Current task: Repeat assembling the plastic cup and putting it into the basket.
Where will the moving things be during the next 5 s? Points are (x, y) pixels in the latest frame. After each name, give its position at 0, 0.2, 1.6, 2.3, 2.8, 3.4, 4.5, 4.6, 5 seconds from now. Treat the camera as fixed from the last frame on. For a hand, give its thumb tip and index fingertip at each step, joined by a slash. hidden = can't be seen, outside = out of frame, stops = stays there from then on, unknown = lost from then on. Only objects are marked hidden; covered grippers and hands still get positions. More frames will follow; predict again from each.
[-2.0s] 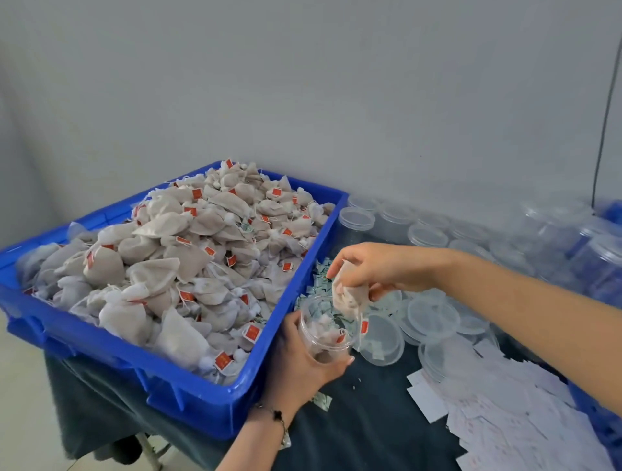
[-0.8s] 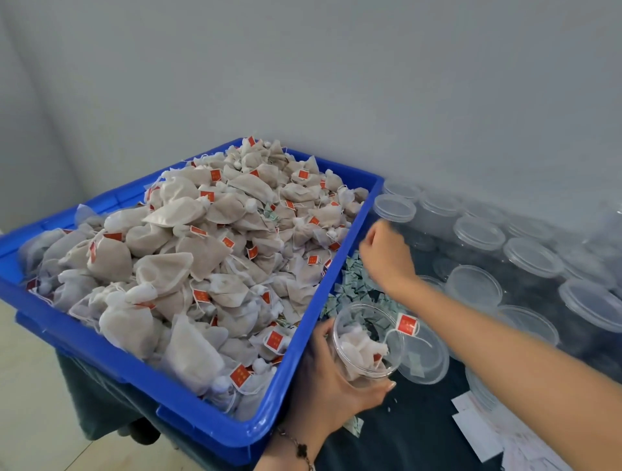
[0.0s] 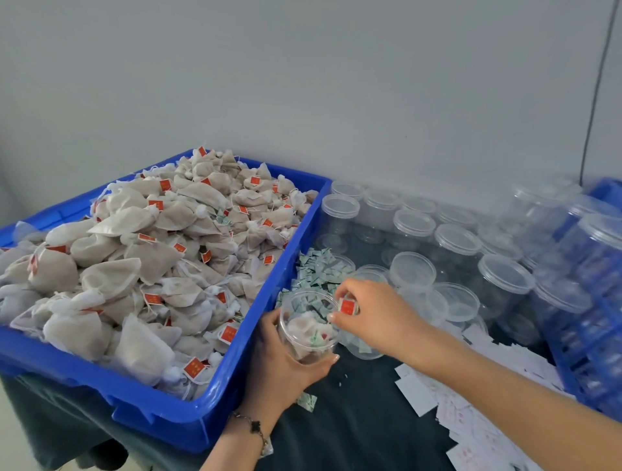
clear plastic jar: (309, 327) (320, 336) (399, 379) (389, 378) (388, 379) (470, 371) outside outside outside
white tea bag with red tag: (309, 329) (321, 336) (398, 383) (387, 381) (381, 382) (469, 373) hidden hidden hidden
small green sachet: (317, 337) (328, 344) hidden hidden hidden hidden outside outside hidden
white paper label with red print: hidden hidden (425, 405) (423, 385) (414, 377) (483, 397) hidden hidden hidden
left hand: (338, 363)/(288, 312) (351, 367)/(300, 312) (431, 426)/(380, 354) (418, 426)/(372, 356) (421, 426)/(372, 356) (522, 434)/(443, 330) outside outside outside
right hand: (328, 311)/(330, 295) (335, 305)/(334, 305) (434, 441)/(428, 416) (434, 423)/(426, 405) (412, 352)/(418, 356) (513, 349)/(492, 335) outside outside outside

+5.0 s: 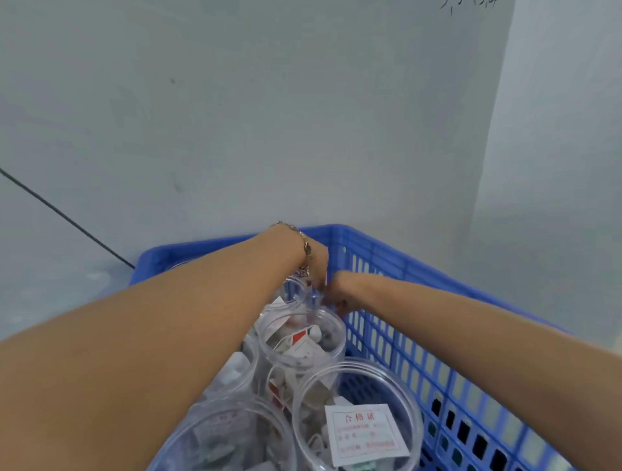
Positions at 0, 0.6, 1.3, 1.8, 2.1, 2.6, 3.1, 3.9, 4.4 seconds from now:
left hand: (322, 290)/(312, 285) (270, 239)/(280, 237) outside (7, 424)/outside outside unknown
right hand: (330, 303)/(331, 300) (283, 216)/(274, 217) outside outside outside unknown

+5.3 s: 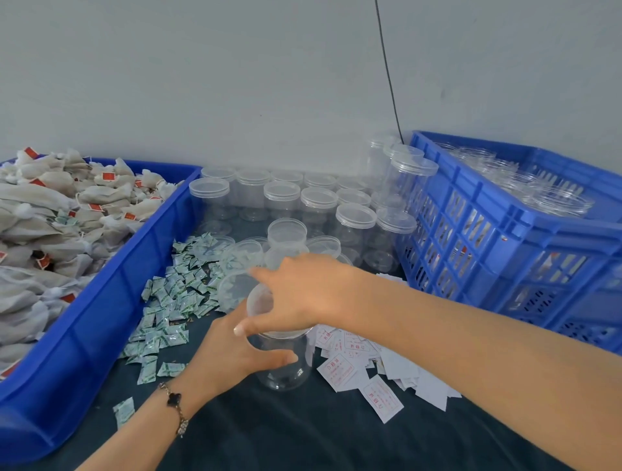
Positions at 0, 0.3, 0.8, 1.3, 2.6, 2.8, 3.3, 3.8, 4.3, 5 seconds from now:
clear plastic jar: (282, 348) (282, 349) (282, 349) (282, 340) (184, 242) (180, 251) (180, 254) (177, 256) (198, 238) (193, 260)
translucent round jar lid: (278, 309) (281, 309) (276, 300) (308, 230) hidden hidden hidden hidden (309, 251) (309, 251)
white tea bag with red tag: hidden hidden hidden hidden hidden hidden hidden hidden (116, 254) (154, 229)
left hand: (296, 361)/(281, 310) (295, 360)/(278, 315) (297, 361)/(280, 316) (294, 367)/(276, 301) (216, 258)/(161, 233) (211, 270)/(158, 243) (213, 267)/(154, 247) (200, 259)/(155, 247) (173, 281)/(156, 275) (218, 267)/(161, 259)
right hand: (244, 332)/(256, 288) (242, 340)/(231, 286) (285, 304)/(238, 301) (283, 261)/(302, 212) (210, 221)/(189, 226) (204, 229)/(183, 235) (126, 196)/(116, 200) (121, 246)/(126, 240) (115, 240)/(118, 241) (162, 234)/(174, 235)

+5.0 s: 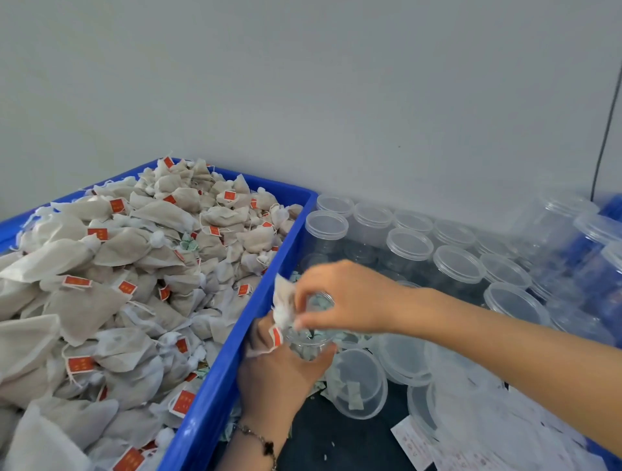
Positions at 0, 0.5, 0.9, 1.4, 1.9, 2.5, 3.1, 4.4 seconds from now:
white tea bag with red tag: hidden (243, 270) (258, 250) (319, 285) (307, 336) hidden hidden hidden
white tea bag with red tag: hidden hidden hidden hidden hidden (220, 271) (266, 243) (316, 358)
left hand: (337, 348)/(273, 315) (337, 346)/(275, 319) (337, 346)/(272, 315) (341, 347)/(269, 304) (342, 351)/(281, 325) (348, 378)/(274, 316) (343, 353)/(279, 320) (356, 363)/(279, 328)
right hand: (293, 314)/(305, 314) (257, 268)/(251, 270) (259, 236)/(254, 236) (316, 268)/(304, 267) (252, 227)/(245, 224) (207, 267)/(204, 239) (277, 235)/(272, 218) (317, 272)/(304, 240)

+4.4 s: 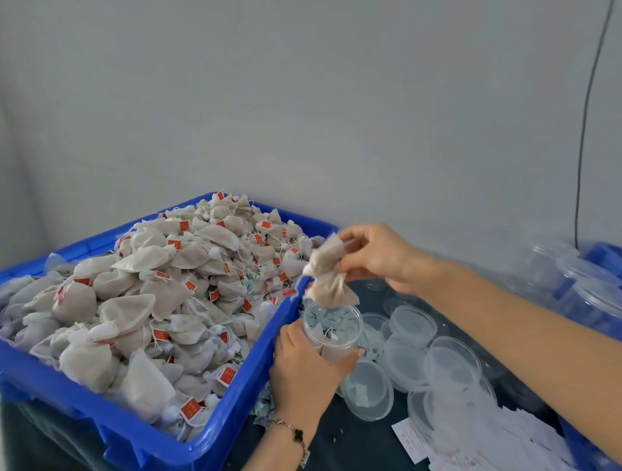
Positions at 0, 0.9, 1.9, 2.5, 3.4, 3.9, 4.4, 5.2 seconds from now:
clear plastic jar: (332, 332) (373, 424) (358, 424) (353, 425) outside outside outside outside
white tea bag with red tag: (328, 272) (366, 430) (354, 419) (350, 417) outside outside outside hidden
small green sachet: hidden (331, 354) (362, 380) (413, 423) outside outside outside hidden
left hand: (364, 354)/(304, 326) outside/(348, 401) outside/(333, 418) (375, 466)/(330, 414) outside/(446, 461) outside/(446, 462) outside/(448, 457) outside/(445, 466)
right hand: (338, 278)/(330, 254) (342, 350)/(326, 347) (373, 367)/(360, 368) (404, 388)/(385, 366) outside/(515, 439) outside/(508, 458) outside/(510, 467) outside

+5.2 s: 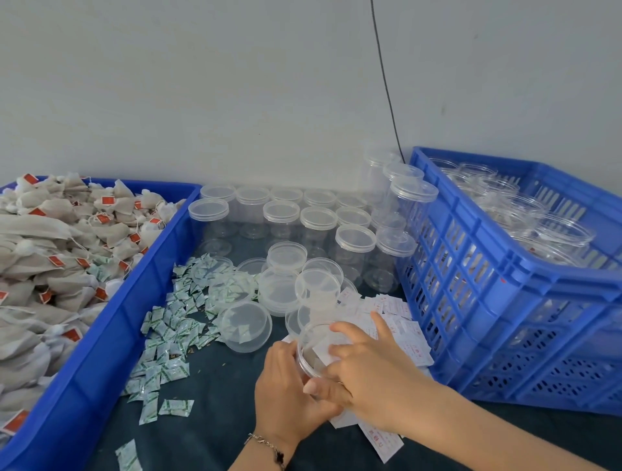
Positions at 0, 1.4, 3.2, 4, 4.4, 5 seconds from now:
clear plastic jar: (325, 357) outside hidden hidden hidden hidden
left hand: (339, 386)/(307, 358) outside (608, 240)/(585, 256) (308, 200)/(309, 185) (385, 211)/(370, 206) (415, 230)/(375, 192)
right hand: (308, 385)/(335, 386) outside (597, 275)/(582, 280) (360, 180)/(359, 182) (390, 231)/(425, 216) (406, 231)/(440, 215)

